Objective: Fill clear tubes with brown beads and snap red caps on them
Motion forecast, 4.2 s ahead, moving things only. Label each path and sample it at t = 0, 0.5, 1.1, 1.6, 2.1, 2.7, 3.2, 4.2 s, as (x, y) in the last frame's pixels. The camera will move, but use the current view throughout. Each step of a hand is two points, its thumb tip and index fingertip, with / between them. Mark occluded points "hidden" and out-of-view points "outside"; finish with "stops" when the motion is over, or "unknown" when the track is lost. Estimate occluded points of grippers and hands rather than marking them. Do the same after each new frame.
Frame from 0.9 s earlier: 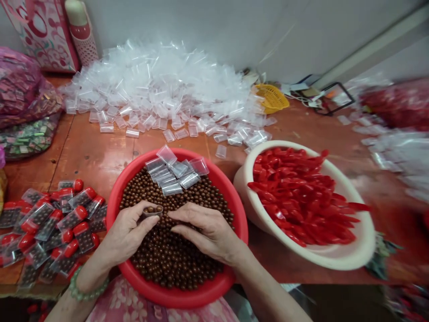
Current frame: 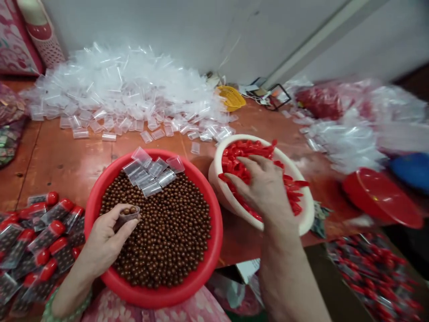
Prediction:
clear tube with brown beads: (129, 215) (128, 214) (184, 198) (173, 178) (171, 176) (172, 179) (171, 176) (137, 209)
handful of red caps: hidden hidden (249, 178) (188, 200) (178, 210) stops
handful of red caps: hidden hidden hidden hidden hidden (236, 170) (243, 187) (168, 193)
left hand: (136, 220)/(139, 214) (138, 218)/(138, 213) (192, 206)/(194, 200) (188, 188)/(183, 176) (185, 185)/(180, 176) (184, 188)/(182, 179) (183, 185)/(182, 175) (151, 216)/(151, 207)
right hand: (224, 175)/(230, 161) (232, 176)/(241, 162) (244, 171)/(244, 170) (197, 198)/(189, 196) (233, 178)/(230, 160) (229, 172)/(226, 165) (227, 186)/(228, 185) (164, 195)/(156, 189)

